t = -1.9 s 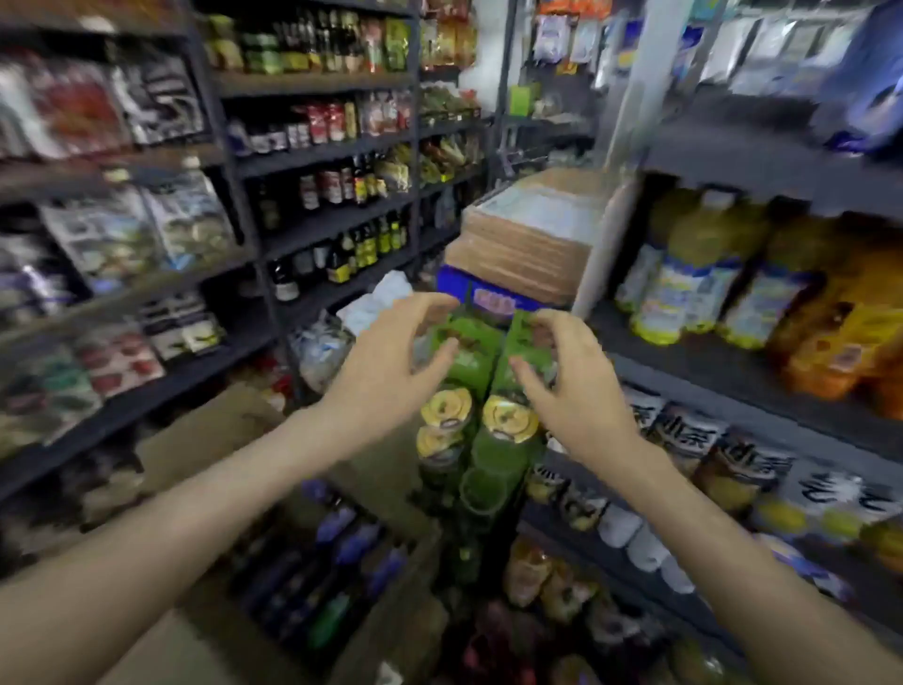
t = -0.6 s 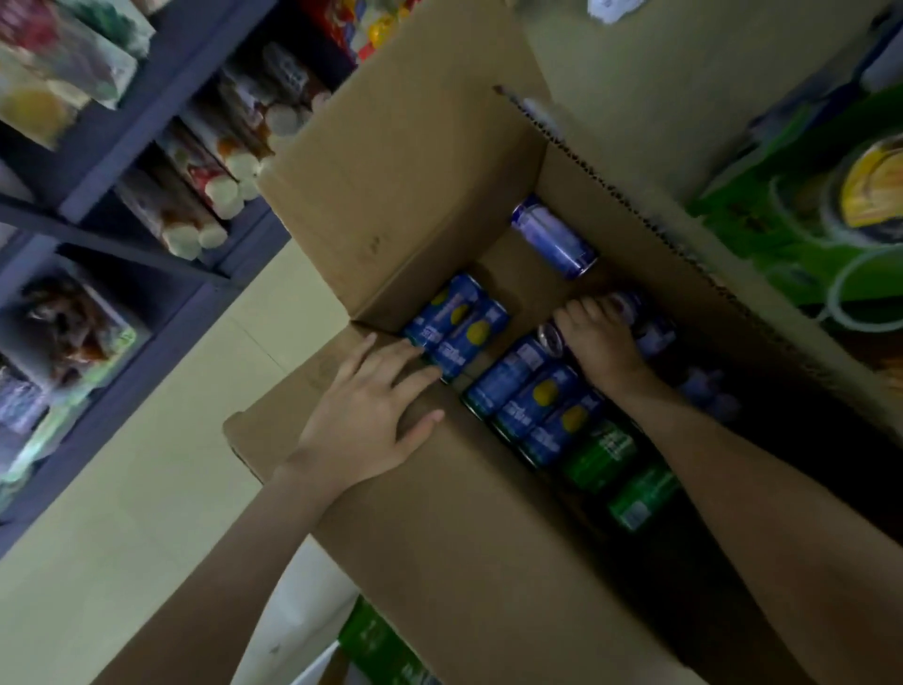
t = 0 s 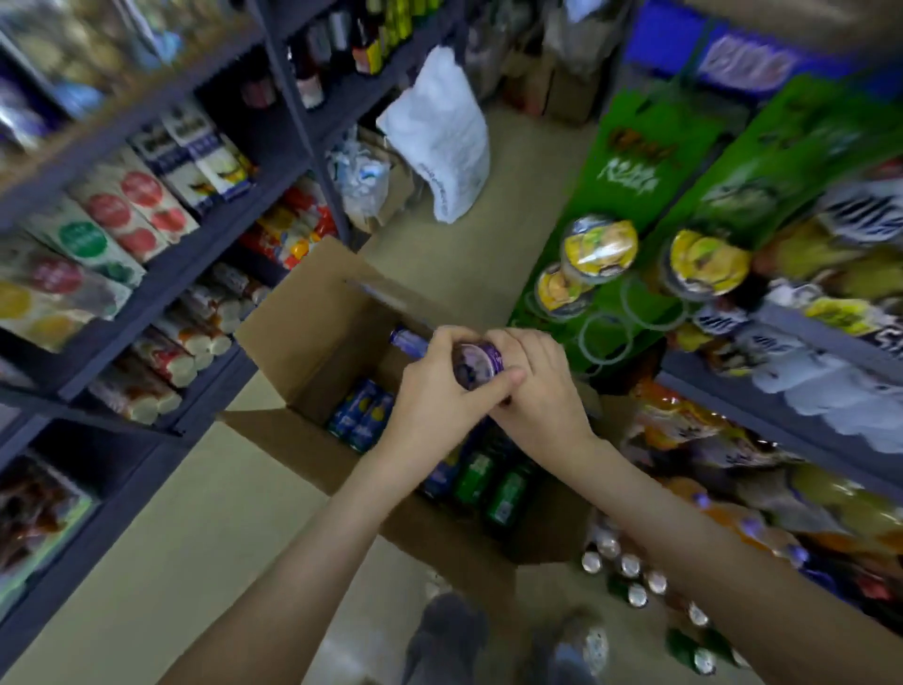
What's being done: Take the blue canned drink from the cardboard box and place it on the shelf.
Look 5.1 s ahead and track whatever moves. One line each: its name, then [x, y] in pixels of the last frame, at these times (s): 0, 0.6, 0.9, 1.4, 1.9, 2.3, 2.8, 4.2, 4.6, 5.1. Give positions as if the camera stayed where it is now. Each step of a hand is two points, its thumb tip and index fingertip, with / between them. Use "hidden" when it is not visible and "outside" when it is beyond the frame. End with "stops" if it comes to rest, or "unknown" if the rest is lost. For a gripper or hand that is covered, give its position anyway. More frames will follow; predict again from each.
blue almond drink can: hidden hidden hidden hidden hidden hidden hidden [492, 400] [441, 402] [390, 371]

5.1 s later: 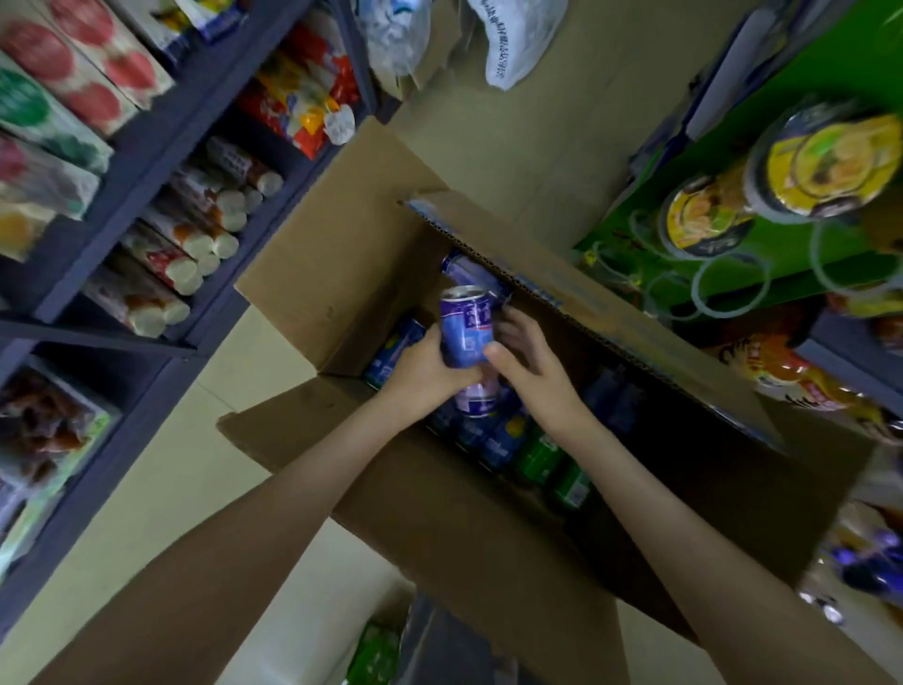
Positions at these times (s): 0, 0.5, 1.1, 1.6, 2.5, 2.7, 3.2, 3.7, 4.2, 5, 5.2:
blue almond drink can: [470, 347] [467, 385] [464, 377] outside hidden hidden hidden hidden hidden hidden hidden
blue almond drink can: [602, 391] [613, 386] [528, 381] outside hidden hidden hidden hidden hidden hidden hidden
left hand: [498, 375]/[472, 333] [485, 402]/[472, 365] [489, 403]/[476, 360] outside unknown
right hand: [481, 347]/[498, 307] [584, 408]/[567, 375] [532, 410]/[542, 359] outside unknown

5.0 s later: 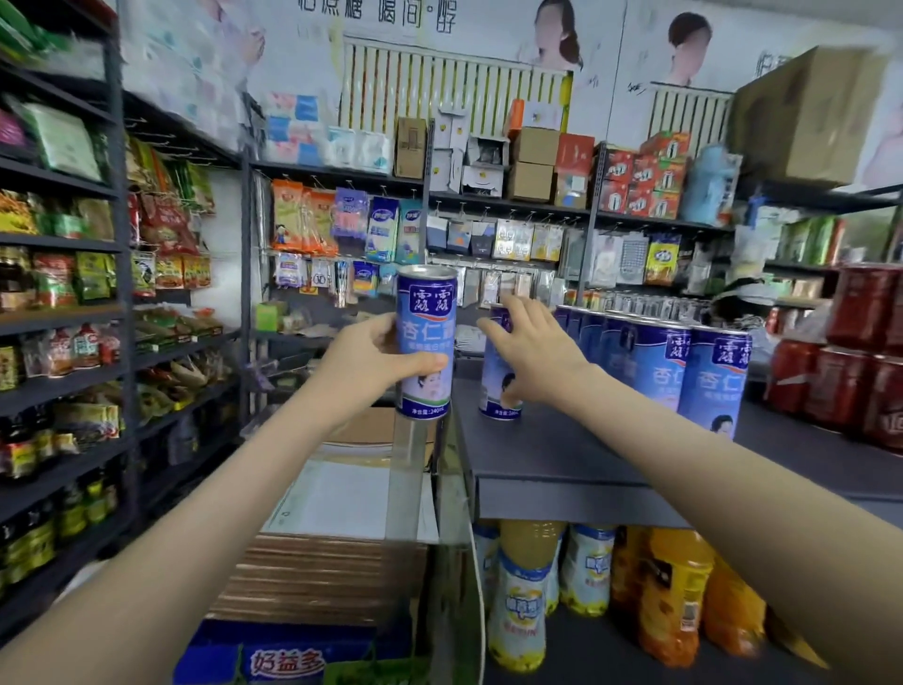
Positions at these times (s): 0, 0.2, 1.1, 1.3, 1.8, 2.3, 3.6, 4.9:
blue almond drink can: [425, 342] [420, 340] [419, 332] [422, 336] [463, 329] [516, 371] [532, 366] hidden
blue almond drink can: [501, 367] [496, 359] [510, 348] [519, 346] [514, 346] hidden hidden hidden
left hand: [443, 361]/[438, 325] [436, 357]/[431, 324] [434, 340]/[433, 313] [436, 345]/[435, 317] [480, 341]/[475, 316] [531, 381]/[526, 359] [521, 390]/[510, 360] unknown
right hand: [507, 391]/[484, 315] [502, 379]/[483, 313] [500, 375]/[483, 340] [511, 372]/[494, 341] [478, 229]/[479, 245] [506, 335]/[506, 311] [511, 331]/[507, 299] unknown

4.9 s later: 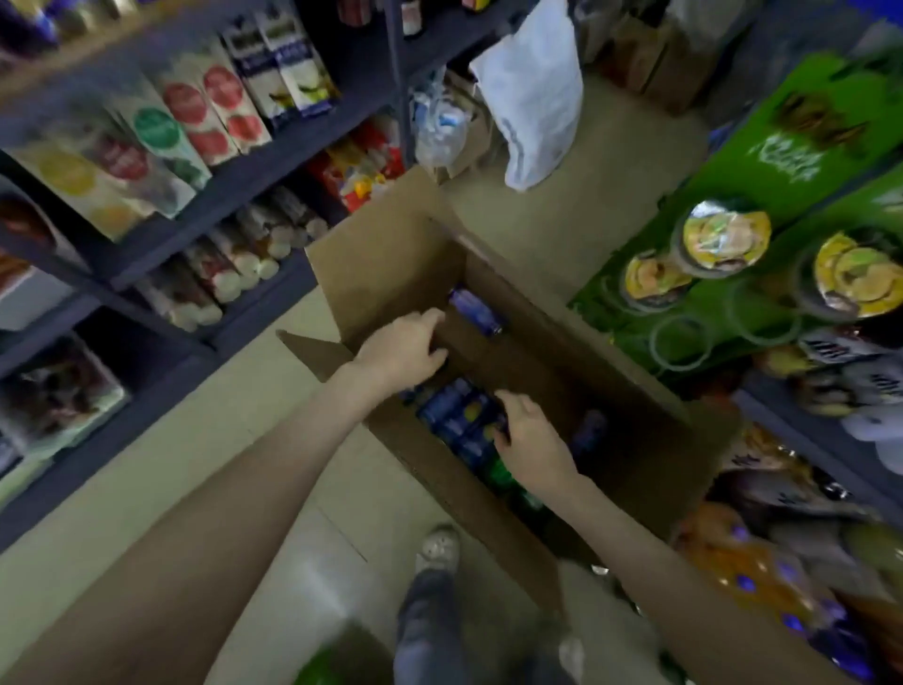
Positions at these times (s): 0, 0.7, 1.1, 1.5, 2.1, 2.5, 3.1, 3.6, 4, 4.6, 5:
blue almond drink can: [588, 431] [594, 422] [508, 388] [427, 325] [418, 334] [450, 303] [900, 333] hidden hidden hidden hidden
blue almond drink can: [476, 311] [476, 311] [476, 311] [476, 311] [462, 321] [492, 334] outside hidden hidden hidden hidden
left hand: [447, 346]/[444, 314] [488, 424]/[493, 371] [486, 402]/[475, 368] [454, 337]/[435, 327] [434, 345]/[425, 333] [461, 302]/[466, 308] outside unknown
right hand: [492, 426]/[498, 383] [565, 444]/[561, 425] [507, 406]/[520, 376] [449, 308]/[448, 308] [469, 340]/[481, 326] [483, 342]/[500, 328] outside unknown

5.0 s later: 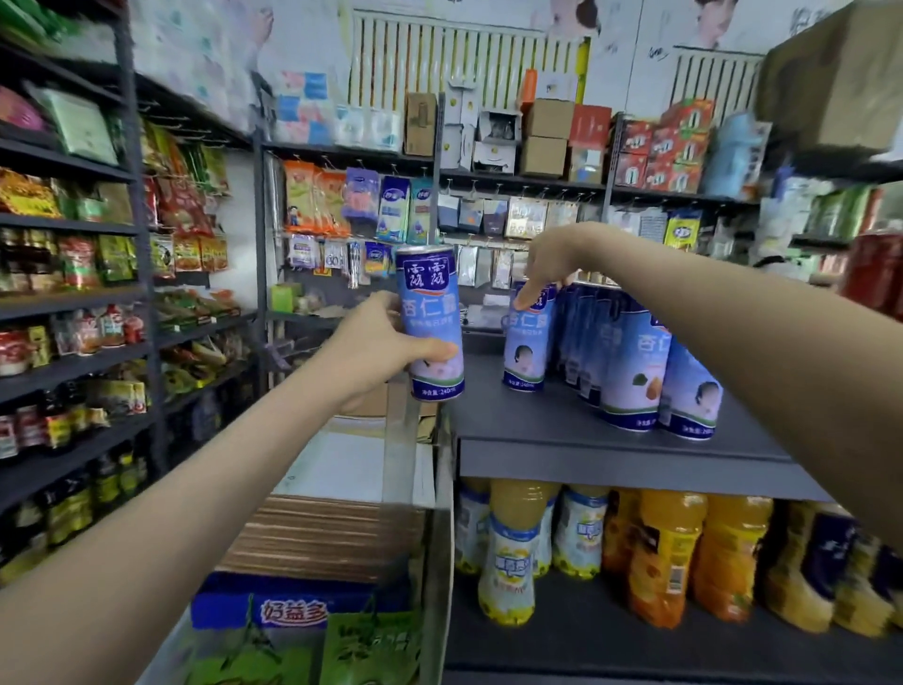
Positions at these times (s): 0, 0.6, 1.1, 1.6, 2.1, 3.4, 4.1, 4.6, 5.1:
blue almond drink can: [430, 322] [481, 344] [492, 343] [477, 336] [514, 344] [583, 360] stops
blue almond drink can: [529, 336] [536, 337] [539, 335] [529, 323] [529, 323] [529, 323] [532, 335] [542, 341] [546, 328]
left hand: [455, 356]/[431, 313] [494, 373]/[492, 341] [504, 370]/[500, 336] [494, 360]/[480, 325] [520, 372]/[512, 334] [572, 333]/[534, 314] [535, 354]/[507, 306] [542, 361]/[536, 349] [593, 390]/[520, 288]
right hand: [508, 311]/[538, 295] [524, 318]/[542, 285] [529, 308]/[551, 279] [512, 257]/[537, 253] [510, 246]/[523, 252] [554, 265]/[539, 262] [529, 299]/[546, 288] [554, 294]/[551, 282] [543, 286]/[548, 284]

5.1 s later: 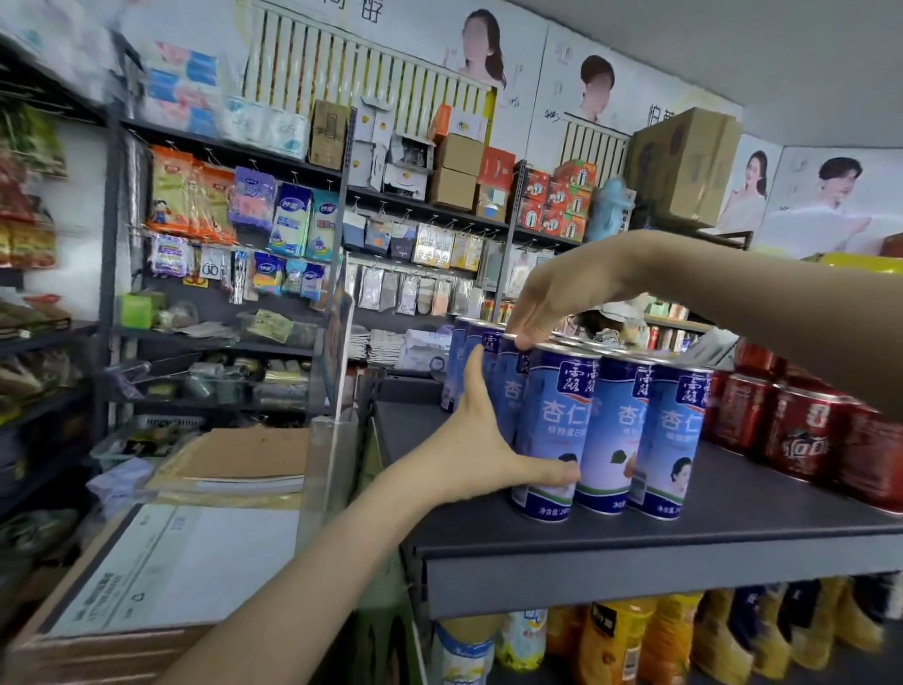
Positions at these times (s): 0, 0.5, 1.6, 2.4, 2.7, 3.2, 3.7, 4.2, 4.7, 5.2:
blue almond drink can: [478, 360] [478, 360] [482, 379] [488, 387] [488, 387] [488, 387] [487, 387] [506, 400] hidden hidden
blue almond drink can: [457, 362] [457, 362] [457, 362] [464, 363] [468, 364] [469, 368] [474, 374] [474, 374] hidden hidden
blue almond drink can: [512, 391] [518, 388] [518, 408] [518, 408] [518, 408] [518, 408] [518, 408] [518, 408] hidden hidden
left hand: [577, 474]/[478, 339] [585, 474]/[502, 348] [496, 417]/[428, 360] [490, 404]/[436, 357] [482, 397]/[428, 359] [488, 402]/[436, 369] [491, 407]/[441, 379] [498, 397]/[455, 376] [608, 456]/[553, 403] unknown
right hand: [510, 341]/[506, 336] [513, 324]/[510, 327] [485, 330]/[487, 317] [463, 318]/[473, 307] [462, 327]/[470, 327] [469, 329]/[479, 333] [478, 333]/[488, 340] [499, 290]/[510, 299] [683, 360]/[637, 327] unknown

